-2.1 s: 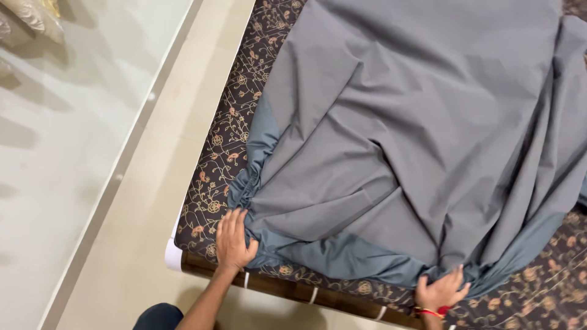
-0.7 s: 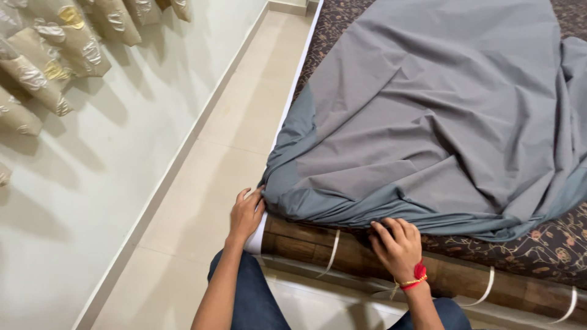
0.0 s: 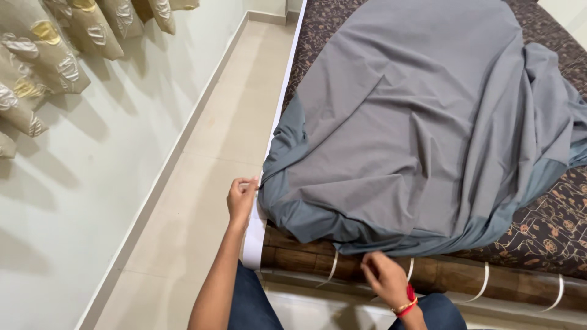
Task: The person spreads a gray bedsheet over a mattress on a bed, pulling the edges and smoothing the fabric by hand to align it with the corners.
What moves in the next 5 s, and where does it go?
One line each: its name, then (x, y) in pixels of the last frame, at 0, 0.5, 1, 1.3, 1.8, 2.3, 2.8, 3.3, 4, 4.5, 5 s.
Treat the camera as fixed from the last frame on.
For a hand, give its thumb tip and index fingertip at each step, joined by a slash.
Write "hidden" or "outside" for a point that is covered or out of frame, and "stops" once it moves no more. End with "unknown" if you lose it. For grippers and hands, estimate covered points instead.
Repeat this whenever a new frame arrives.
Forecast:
gray fitted bedsheet: (427, 115) (413, 107) (411, 113) (414, 116) (410, 119) (418, 123) (420, 108) (404, 89) (404, 90) (398, 89) (407, 93)
left hand: (256, 179)/(251, 182) (246, 172)/(239, 179) (291, 163)/(278, 144) (317, 185)/(309, 160) (321, 189)/(313, 160) (320, 188)/(314, 159) (277, 134)/(269, 127) (269, 104)/(265, 109) (267, 114)/(266, 112) (266, 154)/(258, 158) (276, 140)/(265, 132)
right hand: (364, 265)/(367, 260) (352, 232)/(356, 227) (378, 266)/(384, 258) (428, 243)/(437, 248) (497, 266)/(502, 267) (516, 274)/(518, 281) (382, 185)/(389, 171) (336, 179)/(345, 149) (341, 177)/(349, 150) (340, 169)/(347, 155) (344, 151)/(353, 139)

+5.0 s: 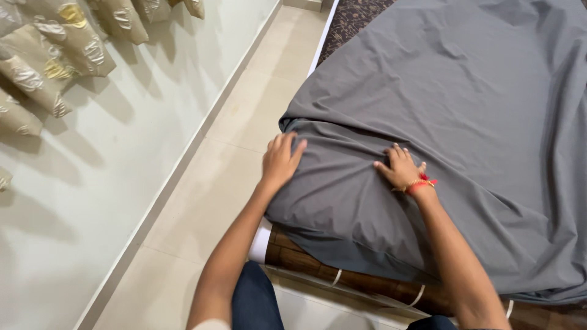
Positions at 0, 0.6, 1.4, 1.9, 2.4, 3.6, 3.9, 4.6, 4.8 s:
gray fitted bedsheet: (454, 110) (452, 120) (468, 136) (463, 136) (464, 137) (448, 136) (465, 141) (487, 136) (490, 130)
left hand: (304, 147)/(294, 138) (314, 184)/(308, 157) (342, 238)/(350, 205) (344, 242)/(353, 205) (362, 226)/(358, 196) (465, 225)/(466, 192) (465, 226)/(469, 191) (433, 206)/(429, 187) (337, 150)/(328, 135)
right hand: (374, 164)/(385, 152) (398, 213)/(405, 181) (453, 300)/(458, 293) (477, 309)/(472, 297) (543, 309)/(541, 297) (585, 243)/(584, 239) outside (465, 213)/(472, 190) (460, 184)/(472, 169)

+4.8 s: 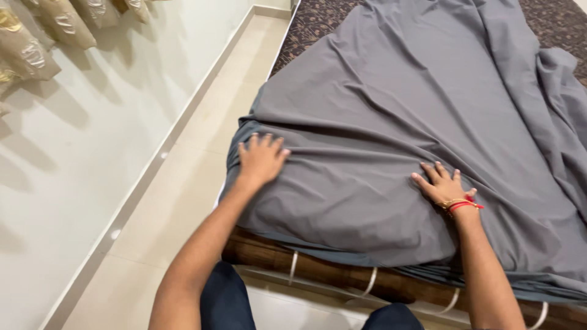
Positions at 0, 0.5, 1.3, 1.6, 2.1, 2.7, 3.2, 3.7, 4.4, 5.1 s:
gray fitted bedsheet: (431, 124) (400, 111) (388, 122) (387, 126) (380, 119) (386, 127) (399, 129) (407, 125) (404, 123) (413, 133)
left hand: (287, 153)/(279, 139) (273, 140)/(270, 128) (239, 198)/(248, 201) (241, 211)/(245, 202) (237, 198)/(237, 203) (239, 217)/(228, 208) (225, 207)/(240, 191) (271, 174)/(265, 155) (281, 144)/(274, 126) (302, 193)/(301, 170)
right hand: (411, 179)/(424, 164) (359, 172)/(372, 147) (322, 195)/(332, 180) (299, 209)/(301, 205) (314, 182)/(320, 179) (303, 209)/(335, 175) (350, 260)/(344, 249) (368, 219)/(374, 197) (372, 190)/(381, 165) (403, 285)/(397, 274)

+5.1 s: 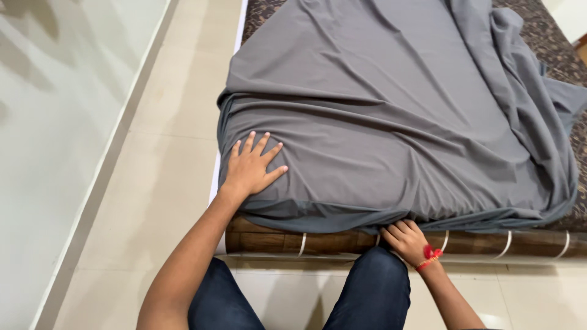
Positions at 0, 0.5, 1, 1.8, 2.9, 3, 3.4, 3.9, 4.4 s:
gray fitted bedsheet: (390, 92) (384, 96) (381, 92) (372, 86) (371, 88) (373, 87) (368, 89) (364, 85) (355, 89)
left hand: (286, 169)/(280, 144) (272, 159)/(266, 144) (307, 256)/(307, 250) (230, 217)/(229, 217) (261, 189)/(209, 167) (259, 193)/(210, 166) (210, 190)/(215, 172) (218, 176)/(223, 170) (219, 164)/(218, 160)
right hand: (389, 239)/(383, 230) (398, 253)/(398, 236) (324, 262)/(324, 262) (338, 246)/(336, 238) (267, 236)/(287, 213) (267, 225)/(288, 213) (263, 244)/(284, 220) (247, 205)/(239, 177) (250, 205)/(243, 184)

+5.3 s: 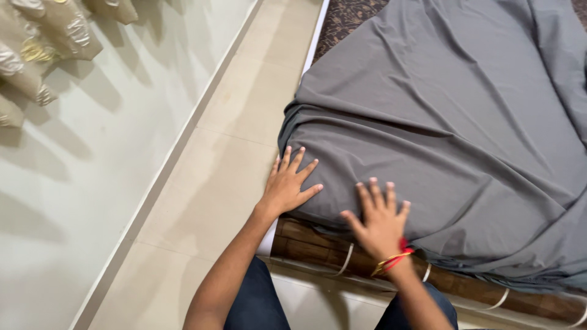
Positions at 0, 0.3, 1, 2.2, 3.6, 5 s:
gray fitted bedsheet: (449, 124) (452, 127) (460, 126) (468, 129) (448, 126) (457, 130)
left hand: (320, 189)/(316, 161) (328, 181)/(321, 151) (335, 230)/(347, 207) (356, 217)/(364, 209) (340, 175)/(337, 147) (320, 225)/(289, 182)
right hand: (342, 215)/(360, 185) (380, 201)/(388, 174) (367, 265)/(370, 248) (413, 266)/(391, 244) (418, 199)/(433, 181) (437, 257)/(447, 266)

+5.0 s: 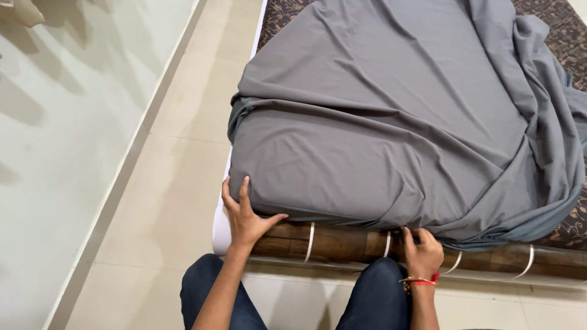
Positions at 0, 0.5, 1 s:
left hand: (286, 215)/(246, 176) (288, 216)/(254, 174) (289, 181)/(273, 152)
right hand: (404, 228)/(415, 234) (454, 233)/(461, 235) (374, 206)/(380, 177)

